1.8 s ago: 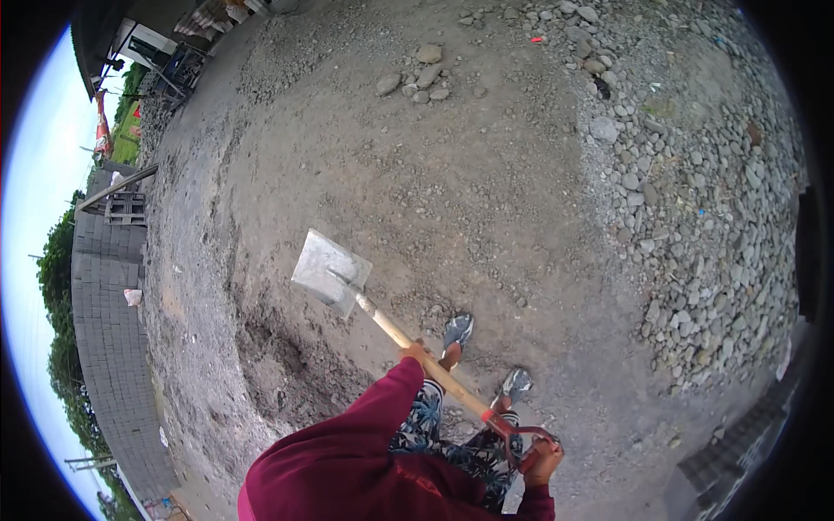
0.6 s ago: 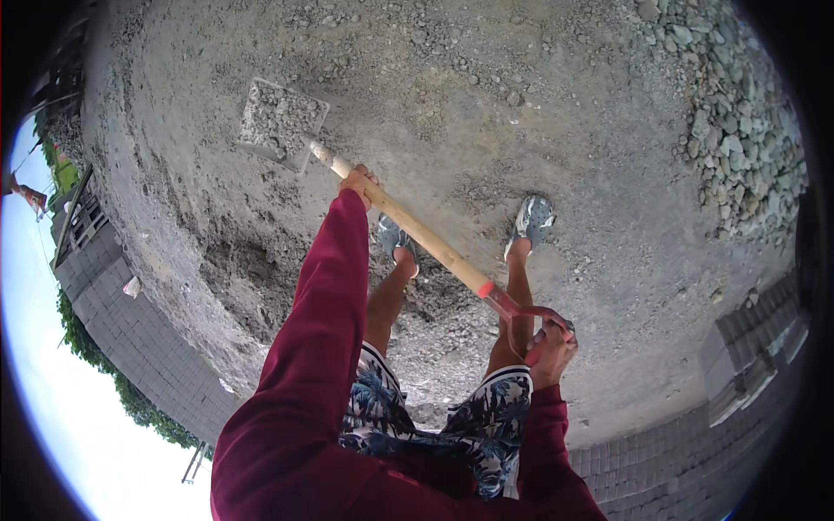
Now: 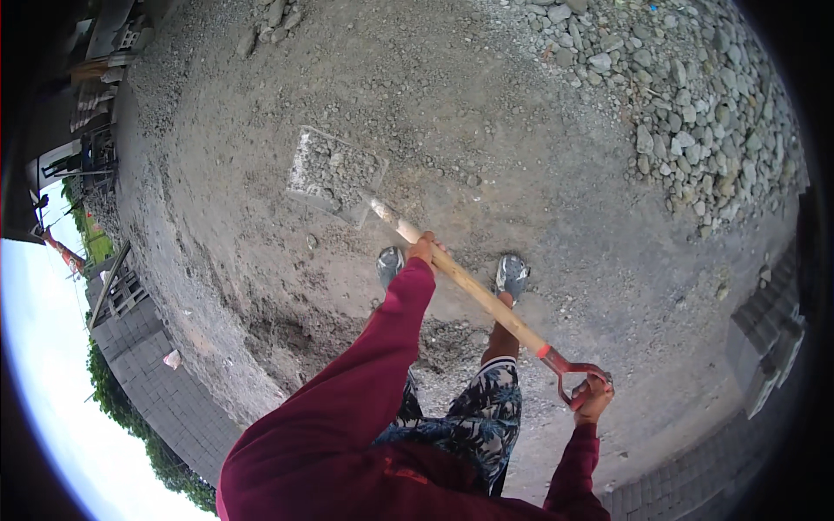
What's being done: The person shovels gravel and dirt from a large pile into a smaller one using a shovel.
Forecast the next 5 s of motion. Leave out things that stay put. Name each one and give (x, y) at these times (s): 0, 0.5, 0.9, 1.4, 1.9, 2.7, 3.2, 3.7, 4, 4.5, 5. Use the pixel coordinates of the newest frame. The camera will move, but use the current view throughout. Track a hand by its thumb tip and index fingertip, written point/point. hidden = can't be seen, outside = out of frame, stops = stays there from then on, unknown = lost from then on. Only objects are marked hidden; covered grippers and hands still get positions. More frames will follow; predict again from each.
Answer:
shovel with wooden shaft and red grip: (450, 267) (506, 234) (341, 149) (285, 145) (348, 190) (167, 129) (347, 161) (551, 193) (375, 92) (187, 141) (162, 149)
left hand: (430, 233)/(430, 237) (504, 207)/(504, 213) (338, 130)/(339, 134) (279, 130)/(281, 133) (377, 175)/(379, 180) (193, 120)/(200, 125) (348, 140)/(348, 147) (542, 164)/(542, 171) (374, 85)/(372, 87) (207, 136)/(209, 138) (214, 161)/(218, 164)
right hand: (593, 373)/(591, 376) (626, 384)/(619, 383) (440, 209)/(441, 217) (438, 193)/(442, 199) (365, 430)/(363, 431) (155, 123)/(162, 114) (532, 307)/(533, 315) (697, 358)/(690, 363) (486, 137)/(490, 150) (213, 118)/(221, 122) (128, 44)/(140, 33)

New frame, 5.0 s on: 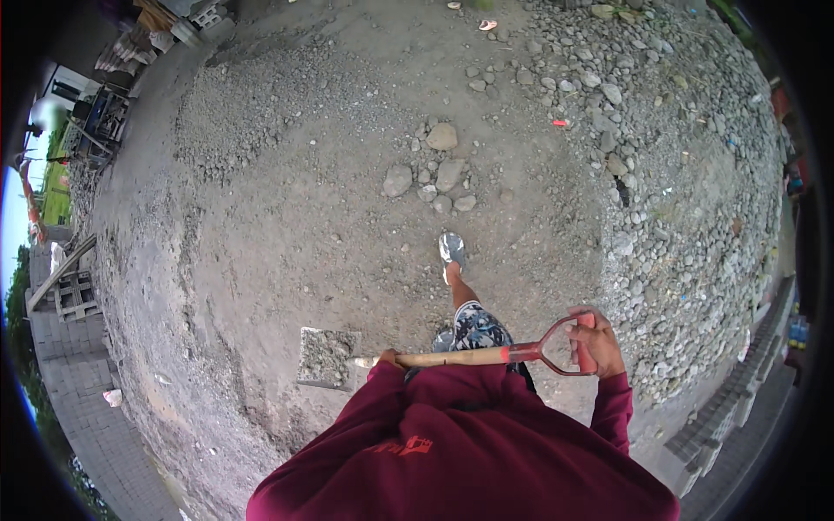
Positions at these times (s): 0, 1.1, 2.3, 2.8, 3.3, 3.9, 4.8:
shovel with wooden shaft and red grip: (407, 359) (341, 162) (502, 157) (455, 137) (484, 138) (517, 162) (566, 132)
large tan rock: (442, 137) (442, 137) (459, 148) (462, 138) (457, 153) (468, 169) (468, 169)
left hand: (403, 354)/(400, 353) (348, 179)/(351, 185) (518, 189)/(515, 198) (465, 154)/(461, 158) (510, 162)/(500, 173) (546, 183)/(544, 190) (554, 143)/(553, 152)
right hand: (570, 329)/(574, 318) (383, 129)/(405, 110) (582, 260)/(552, 200) (492, 201)/(468, 161) (543, 205)/(532, 152) (511, 193)/(539, 169) (665, 191)/(661, 164)

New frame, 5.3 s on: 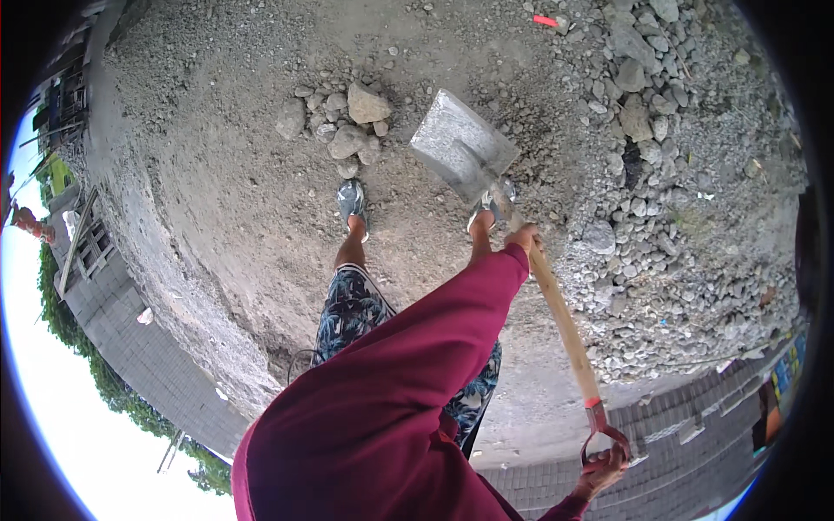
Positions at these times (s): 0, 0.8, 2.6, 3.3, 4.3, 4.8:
shovel with wooden shaft and red grip: (540, 264) (377, 162) (518, 238) (209, 187) (197, 228) (216, 285)
large tan rock: (367, 104) (296, 62) (364, 140) stops
rounded gray rock: (291, 117) (291, 117) (291, 117) (291, 117) (238, 148) (257, 207)
oblong gray rock: (347, 141) (273, 130) hidden hidden hidden hidden
left hand: (535, 223)/(533, 231) (361, 138)/(361, 140) (537, 207)/(529, 210) (253, 154)/(259, 155) (237, 192)/(247, 190) (272, 256)/(286, 250)
right hand: (620, 447)/(617, 443) (509, 247)/(508, 246) (527, 479)/(561, 450) (230, 321)/(206, 290) (219, 353)/(192, 327) (228, 441)/(189, 404)

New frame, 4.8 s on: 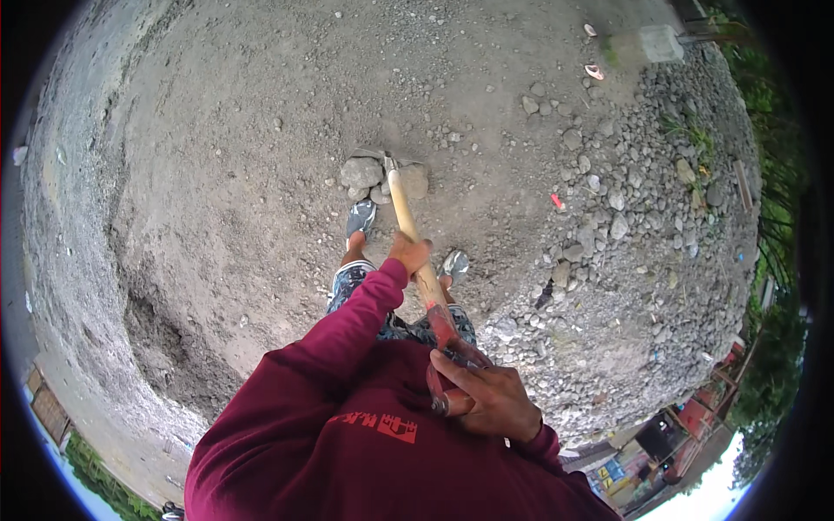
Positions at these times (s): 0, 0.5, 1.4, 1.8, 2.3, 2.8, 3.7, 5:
shovel with wooden shaft and red grip: (409, 234) (535, 244) (405, 215) (366, 234) (409, 334) (623, 440) (429, 375) (345, 263)
large tan rock: (413, 181) (413, 181) (344, 150) (285, 145) (383, 193) (684, 429) hidden hidden
rounded gray rock: (361, 172) (425, 179) (414, 146) (349, 129) (482, 252) (655, 499) hidden hidden
left hand: (429, 241)/(412, 238) (513, 212)/(512, 215) (386, 194)/(386, 197) (340, 203)/(340, 206) (393, 271)/(388, 278) (638, 420)/(638, 414) (398, 307)/(395, 307) (376, 228)/(379, 231)
right hand: (452, 398)/(441, 351) (611, 381)/(613, 375) (502, 278)/(501, 281) (481, 310)/(478, 312) (455, 421)/(453, 425) (537, 472)/(536, 470) (482, 475)/(495, 461) (427, 425)/(385, 398)

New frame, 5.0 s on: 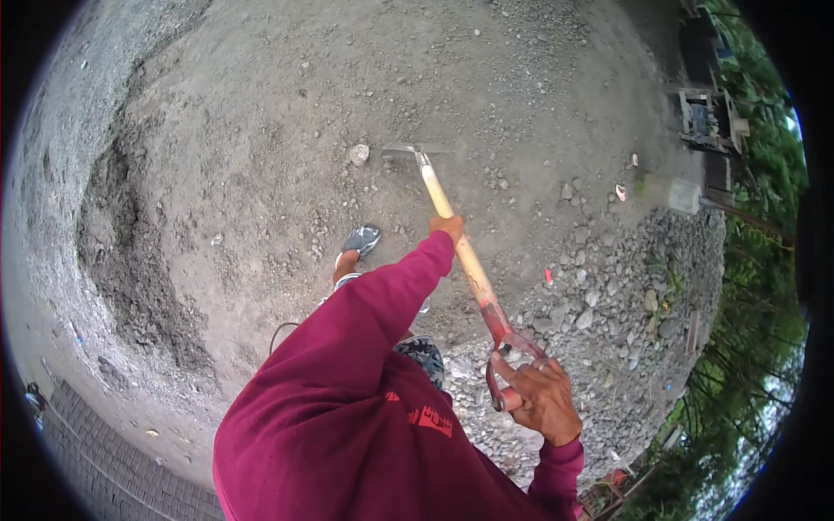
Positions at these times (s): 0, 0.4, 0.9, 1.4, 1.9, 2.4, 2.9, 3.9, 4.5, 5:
shovel with wooden shaft and red grip: (451, 225) (419, 218) (501, 267) (568, 253) (507, 141) (583, 222) (567, 276) (559, 268) (571, 245) (516, 295)
left hand: (458, 213)/(454, 218) (418, 196)/(416, 198) (482, 241)/(478, 247) (538, 227)/(535, 230) (466, 122)/(461, 131) (559, 217)/(552, 224) (541, 267)/(534, 271) (529, 280)/(524, 272) (550, 235)/(540, 230) (487, 301)/(479, 295)
right hand: (511, 391)/(496, 353) (506, 364)/(487, 341) (576, 366)/(568, 353) (641, 340)/(664, 317) (590, 225)/(586, 220) (635, 314)/(635, 308) (600, 361)/(595, 357) (578, 369)/(565, 363) (568, 328)/(556, 317) (513, 416)/(494, 407)

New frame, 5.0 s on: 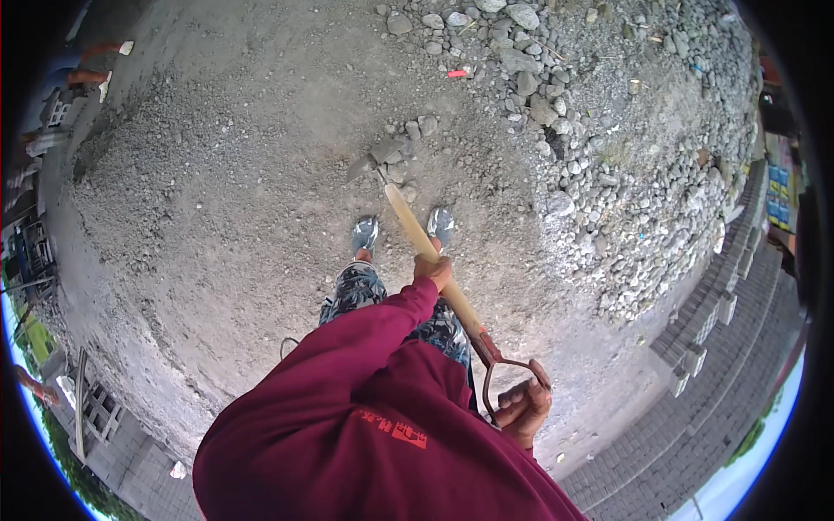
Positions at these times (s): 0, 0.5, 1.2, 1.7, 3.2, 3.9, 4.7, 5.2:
shovel with wooden shaft and red grip: (427, 254) (413, 245) (406, 242) (486, 240) (406, 213) (379, 304) (731, 160) (541, 218)
bunch of small gray stones: (401, 150) (395, 173) (363, 190) (430, 182) (364, 153) (293, 243) hidden hidden
left hand: (446, 256)/(441, 258) (421, 245)/(416, 240) (432, 236)/(429, 239) (447, 209)/(443, 211) (386, 195)/(386, 198) (326, 281)/(327, 287) (715, 120)/(700, 109) (452, 166)/(442, 169)
right hand: (536, 379)/(532, 364) (436, 379)/(433, 365) (462, 362)/(475, 345) (554, 390)/(554, 339) (523, 258)/(522, 261) (530, 312)/(529, 315) (679, 330)/(674, 329) (663, 326)/(663, 297)

